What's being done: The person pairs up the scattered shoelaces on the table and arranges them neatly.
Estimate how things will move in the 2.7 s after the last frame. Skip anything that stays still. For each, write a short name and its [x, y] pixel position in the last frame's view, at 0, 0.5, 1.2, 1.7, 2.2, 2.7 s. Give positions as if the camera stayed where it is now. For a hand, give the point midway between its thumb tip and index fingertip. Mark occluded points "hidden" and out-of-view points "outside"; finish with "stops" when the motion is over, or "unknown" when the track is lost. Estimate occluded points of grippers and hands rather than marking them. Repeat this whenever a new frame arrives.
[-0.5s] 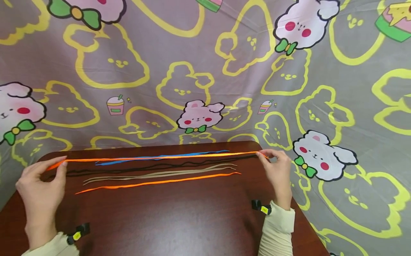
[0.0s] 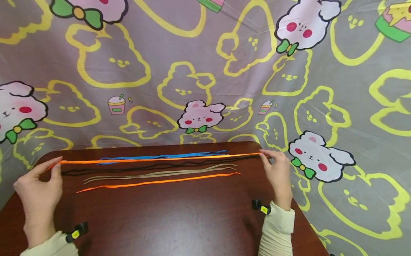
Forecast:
orange shoelace: [161, 159] [160, 159] [157, 165] [159, 176] [160, 182] hidden
left hand: [55, 161] [57, 162] [51, 170] [65, 184] [74, 191] unknown
right hand: [260, 153] [262, 157] [252, 160] [245, 170] [243, 176] unknown

